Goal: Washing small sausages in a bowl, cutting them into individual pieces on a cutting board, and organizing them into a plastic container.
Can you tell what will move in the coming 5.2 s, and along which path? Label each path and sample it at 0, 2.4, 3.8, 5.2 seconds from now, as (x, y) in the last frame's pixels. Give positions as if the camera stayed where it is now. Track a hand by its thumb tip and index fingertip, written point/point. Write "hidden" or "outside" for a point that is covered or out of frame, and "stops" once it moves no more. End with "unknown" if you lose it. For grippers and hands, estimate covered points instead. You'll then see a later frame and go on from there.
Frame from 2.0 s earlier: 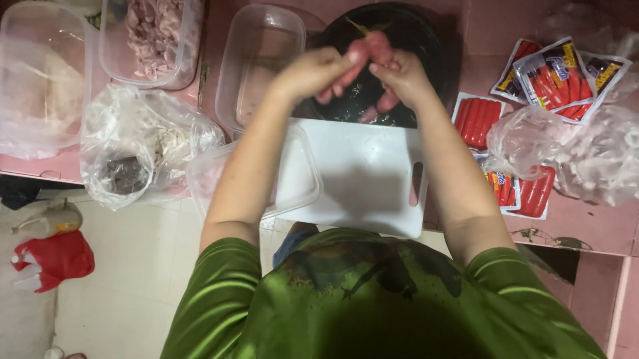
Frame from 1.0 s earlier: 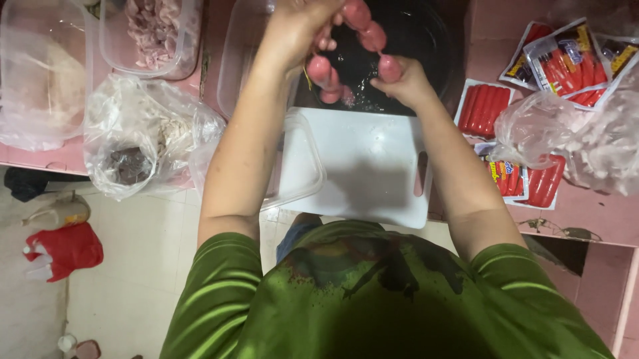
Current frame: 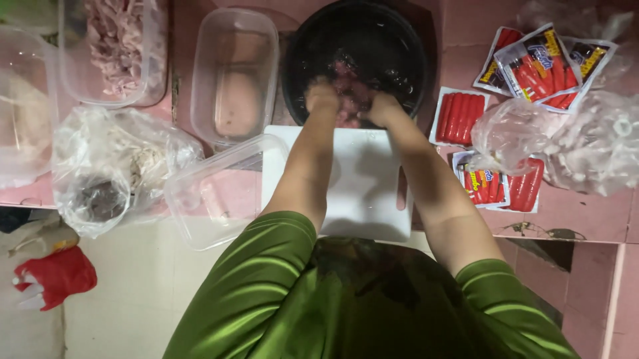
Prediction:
string of pink sausages: (349, 95) (359, 129) (351, 170) (344, 168)
left hand: (335, 93)/(320, 79) (360, 128)/(363, 132) (365, 196)/(369, 194) (389, 185)/(390, 161)
right hand: (357, 114)/(366, 98) (362, 169)/(352, 146) (378, 95)/(396, 93) (421, 234)/(430, 222)

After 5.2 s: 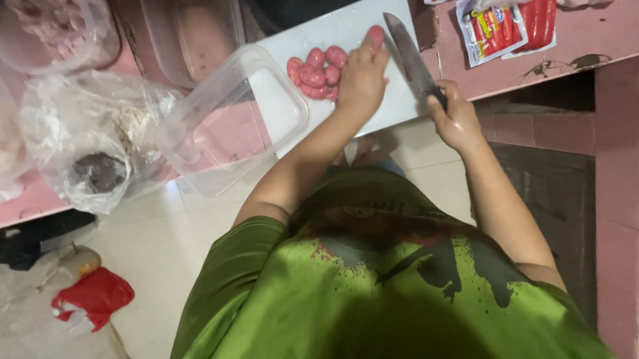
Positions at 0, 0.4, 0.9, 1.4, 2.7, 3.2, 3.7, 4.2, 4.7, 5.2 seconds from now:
string of pink sausages: (329, 70) (331, 65) (327, 65) (327, 69) (312, 60) (327, 69) (327, 69) (339, 56) (322, 24) (309, 19)
kitchen knife with black handle: (417, 70) (398, 58) (408, 57) (393, 68) (393, 53) (392, 53) (393, 59) (396, 56) (389, 37) (383, 25)
white cutting board: (337, 80) (337, 80) (337, 80) (337, 80) (337, 80) (337, 64) (334, 68) (337, 59) (329, 34) (329, 34)
clear rectangular plastic container: (233, 120) (233, 120) (233, 120) (233, 120) (233, 120) (234, 131) (175, 141) (174, 129) stops
left hand: (383, 63)/(376, 36) (376, 97)/(378, 75) (373, 61)/(379, 42) (376, 80)/(373, 65) (376, 51)/(363, 29) (292, 145)/(286, 125) (203, 77)/(194, 68) (337, 69)/(328, 24) (301, 33)/outside (361, 22)/(365, 22)
right hand: (432, 98)/(437, 86) (418, 84)/(422, 74) (428, 83)/(432, 73) (416, 88)/(417, 79) (411, 70)/(410, 62) (407, 76)/(401, 50) (406, 74)/(399, 46) (408, 74)/(414, 40) (396, 59)/(400, 28) (392, 54)/(396, 36)

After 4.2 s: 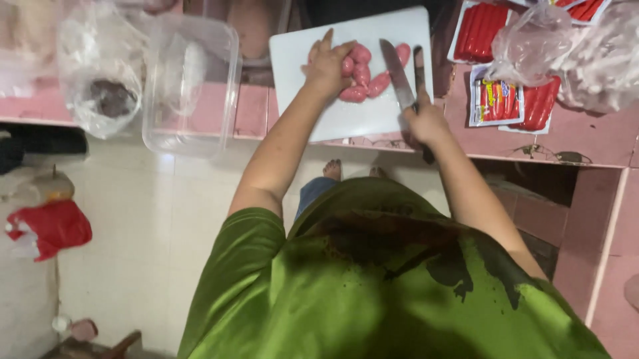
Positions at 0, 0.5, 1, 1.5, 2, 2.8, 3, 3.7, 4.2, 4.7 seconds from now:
string of pink sausages: (354, 73) (349, 40) (338, 32) (337, 33) (338, 30) (336, 24) (338, 27) (333, 25) (331, 29) (329, 29)
kitchen knife with black handle: (402, 90) (402, 73) (401, 61) (398, 63) (395, 65) (399, 82) (393, 60) (392, 55) (410, 40) (409, 41)
white cutting board: (353, 76) (350, 52) stops
left hand: (349, 83)/(354, 43) (329, 42)/(332, 7) (383, 52)/(387, 53) (385, 59)/(383, 52) (384, 51)/(383, 53) (385, 52)/(383, 52) (383, 51)/(383, 51) (382, 49)/(380, 49) (368, 62)/(368, 54) (358, 84)/(364, 59)
right hand: (407, 108)/(422, 83) (401, 92)/(414, 69) (401, 88)/(409, 75) (398, 85)/(405, 80) (398, 87)/(406, 87) (402, 100)/(408, 105) (397, 84)/(400, 82) (397, 81)/(403, 76) (405, 60)/(409, 61) (390, 62)/(414, 40)

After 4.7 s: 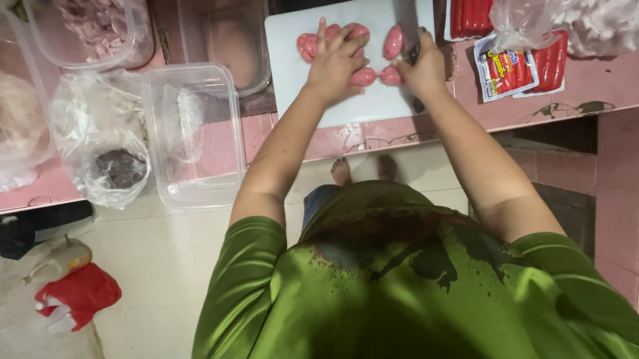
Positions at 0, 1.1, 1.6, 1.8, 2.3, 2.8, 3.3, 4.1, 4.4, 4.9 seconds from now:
string of pink sausages: (334, 52) (329, 59) (327, 60) (325, 58) (321, 58) (324, 65) (324, 65) (329, 62) (360, 54) (359, 51)
kitchen knife with black handle: (409, 38) (384, 82) (382, 86) (378, 81) (383, 97) (429, 65) (427, 58) (430, 69) (429, 73) (397, 33)
small pink sausage: (393, 42) (393, 42) (393, 42) (393, 42) (393, 42) (395, 37) (319, 63) (205, 103) stops
small pink sausage: (390, 76) (392, 68) (392, 68) (392, 68) (392, 68) (399, 66) (329, 105) (227, 161) stops
left hand: (367, 93)/(367, 67) (372, 78)/(370, 73) (370, 83)/(367, 63) (370, 82)/(367, 70) (371, 77)/(368, 68) (401, 69)/(409, 44) (288, 38)/(305, 48) (365, 74)/(366, 70) (394, 73)/(409, 35) (381, 52)/(382, 37)
right hand: (395, 64)/(415, 36) (387, 106)/(393, 105) (382, 109)/(389, 109) (386, 111)/(386, 105) (392, 122)/(392, 123) (429, 85)/(430, 82) (427, 77)/(424, 80) (429, 93)/(433, 98) (430, 95)/(433, 93) (399, 64)/(401, 36)

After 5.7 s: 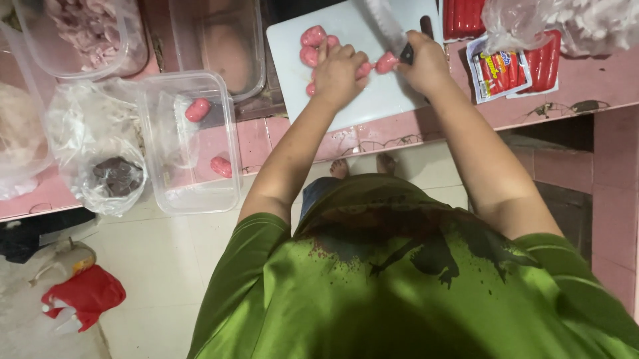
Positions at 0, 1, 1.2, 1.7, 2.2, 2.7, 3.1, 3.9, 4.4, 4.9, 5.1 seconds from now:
string of pink sausages: (326, 60) (322, 62) (322, 61) (321, 60) (325, 63) (321, 59) (321, 59) (321, 59) (321, 59) (324, 60) (321, 48)
kitchen knife with black handle: (393, 32) (385, 86) (382, 84) (382, 85) (395, 56) (408, 54) (406, 63) (406, 92) (402, 92) (399, 54) (424, 68)
small pink sausage: (386, 63) (383, 53) (383, 53) (383, 53) (383, 53) (351, 35) (368, 25) (419, 51) (323, 121) (217, 200) (217, 200)
left hand: (370, 80)/(364, 68) (366, 68)/(363, 64) (366, 69)/(363, 67) (364, 67)/(363, 60) (375, 74)/(367, 48) (347, 45)/(348, 23) (370, 37)/(360, 10) (406, 54)/(419, 62) (278, 68)/(287, 42) (341, 71)/(347, 56) (351, 65)/(362, 51)
right hand: (395, 67)/(403, 45) (391, 102)/(397, 105) (388, 102)/(392, 104) (395, 115)/(392, 109) (405, 82)/(407, 82) (410, 71)/(416, 68) (412, 81)/(418, 83) (419, 114)/(426, 116) (415, 107)/(421, 110) (410, 74)/(416, 73) (433, 90)/(441, 90)

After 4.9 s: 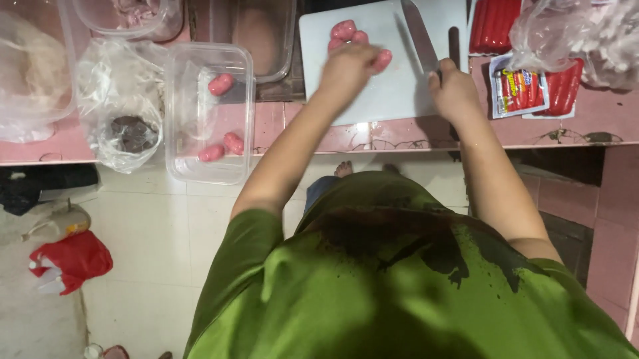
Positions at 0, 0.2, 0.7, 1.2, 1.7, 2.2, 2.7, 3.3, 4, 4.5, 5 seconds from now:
string of pink sausages: (353, 50) (351, 40) (401, 40) (369, 60) stops
kitchen knife with black handle: (426, 55) (449, 73) (468, 90) (413, 90) (365, 99) (362, 101) (360, 102) (367, 106) (398, 115) stops
small pink sausage: hidden hidden hidden (345, 80) (340, 100) (340, 99) (339, 97) (309, 82) (208, 159) stops
left hand: (368, 63)/(376, 49) (378, 60)/(390, 49) outside/(435, 14) (357, 81)/(349, 72) (344, 104)/(348, 93) (346, 104)/(346, 93) (346, 99)/(344, 92) (314, 82)/(306, 73) (374, 95)/(375, 87) (370, 98)/(367, 87) (369, 97)/(366, 88)
right hand: (434, 75)/(440, 76) (454, 95)/(461, 97) (473, 110)/(473, 117) (426, 110)/(429, 109) (375, 115)/(382, 117) (371, 116)/(377, 120) (373, 126)/(371, 127) (381, 124)/(387, 127) (406, 134)/(409, 138) stops

